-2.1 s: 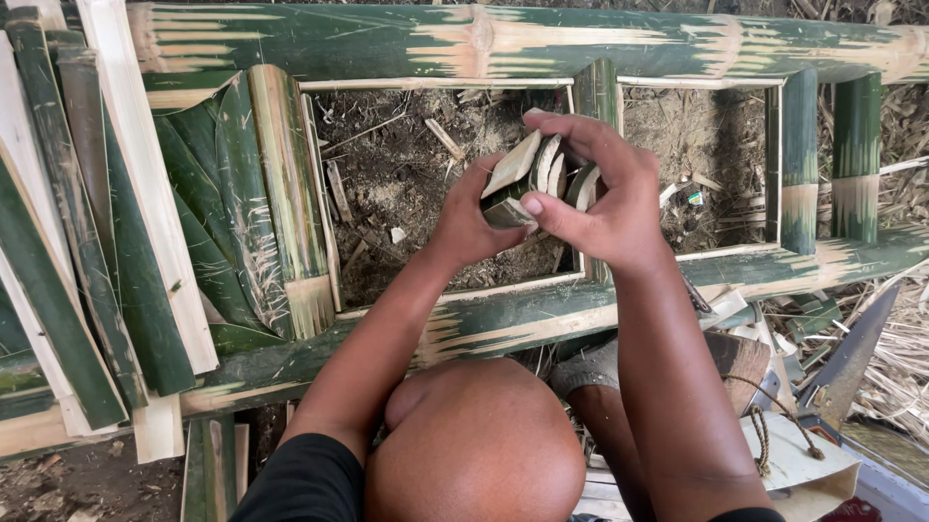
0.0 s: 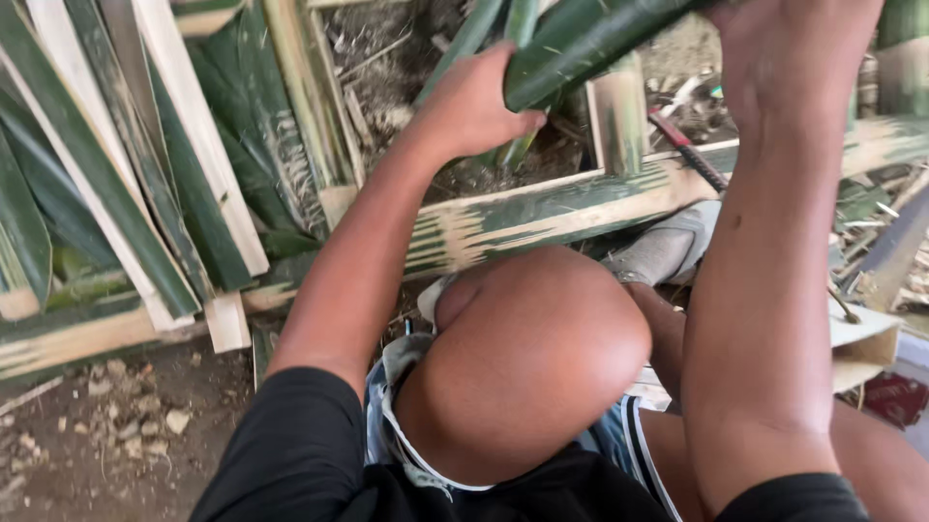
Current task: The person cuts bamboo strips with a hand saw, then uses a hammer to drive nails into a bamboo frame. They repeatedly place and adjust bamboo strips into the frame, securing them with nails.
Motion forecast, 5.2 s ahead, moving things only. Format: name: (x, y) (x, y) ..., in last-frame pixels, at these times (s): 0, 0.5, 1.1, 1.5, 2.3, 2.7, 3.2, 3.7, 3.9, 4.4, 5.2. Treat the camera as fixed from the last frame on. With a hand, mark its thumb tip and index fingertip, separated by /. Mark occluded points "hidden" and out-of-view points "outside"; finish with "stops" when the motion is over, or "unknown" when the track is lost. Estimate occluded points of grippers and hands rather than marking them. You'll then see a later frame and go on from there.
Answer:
scratched green bamboo strip: (595, 41) (514, 175) (513, 143) (503, 127) (490, 141) (493, 141) (496, 147) (404, 198) (281, 223) (268, 412) hidden
green split bamboo strip: hidden hidden (518, 160) (518, 160) (502, 164) (500, 164) (501, 169) (392, 212) (279, 234) (279, 425) hidden
bunch of split bamboo slats: (102, 174) (102, 174) (102, 174) (102, 174) (102, 174) (102, 174) (102, 174) (102, 174) (113, 170) (139, 160) (174, 147)
left hand: (539, 128)/(522, 73) (518, 191)/(517, 161) (531, 160)/(512, 129) (527, 145)/(510, 105) (519, 137)/(499, 129) (515, 142)/(498, 134) (525, 192)/(512, 133) (401, 211)/(394, 196) (290, 281)/(267, 261) (314, 391)/(288, 390) (227, 129)/(159, 125)
right hand: outside (644, 161)/(633, 165) (663, 116)/(657, 115) (642, 112)/(638, 109) (627, 142)/(628, 134) (608, 154)/(614, 141) (581, 171)/(597, 134) (496, 113)/(478, 65) (264, 199)/(235, 156) (239, 362)/(227, 338) (250, 247)/(244, 218)

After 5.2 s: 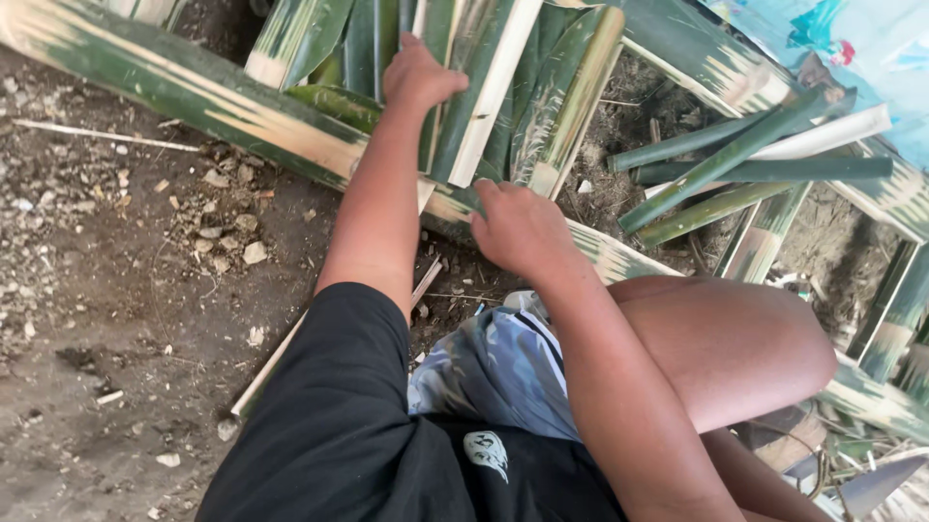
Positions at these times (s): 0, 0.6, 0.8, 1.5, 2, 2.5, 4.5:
bunch of split bamboo slats: (428, 73) (712, 45) (819, 135) (832, 172) (779, 200) (869, 203) (339, 257)
left hand: (460, 83)/(399, 33) (636, 104)/outside (709, 189)/(745, 108) (709, 213)/(724, 160) (674, 243)/(702, 183) (740, 249)/(777, 179) (330, 323)/(285, 275)
right hand: (474, 217)/(481, 188) (835, 48)/(848, 42) unknown

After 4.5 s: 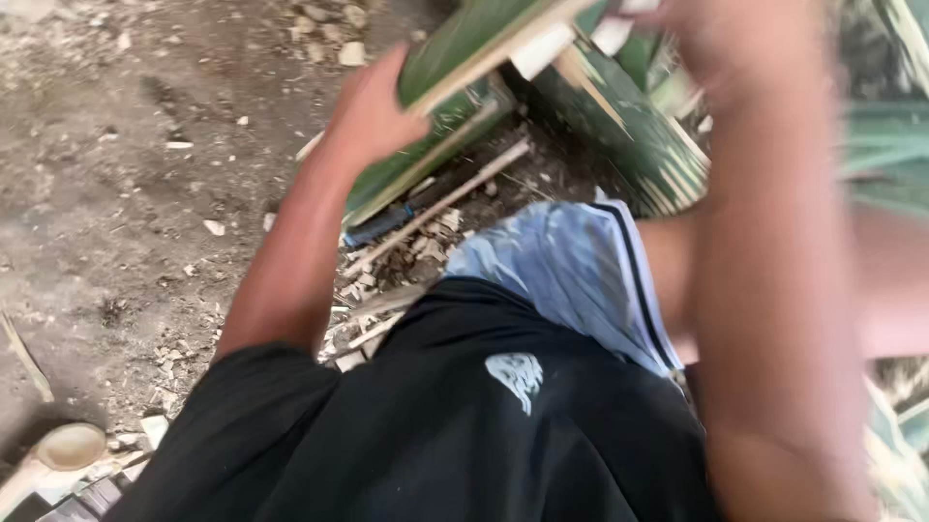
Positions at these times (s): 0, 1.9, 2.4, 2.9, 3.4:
bunch of split bamboo slats: (479, 51) (680, 77) stops
bunch of pale and green bamboo slats: hidden outside outside (858, 164) (879, 177)
left hand: (424, 127)/(408, 53) (887, 201)/outside (858, 159)/(918, 108) (816, 195)/(874, 132) (828, 184)/(876, 122)

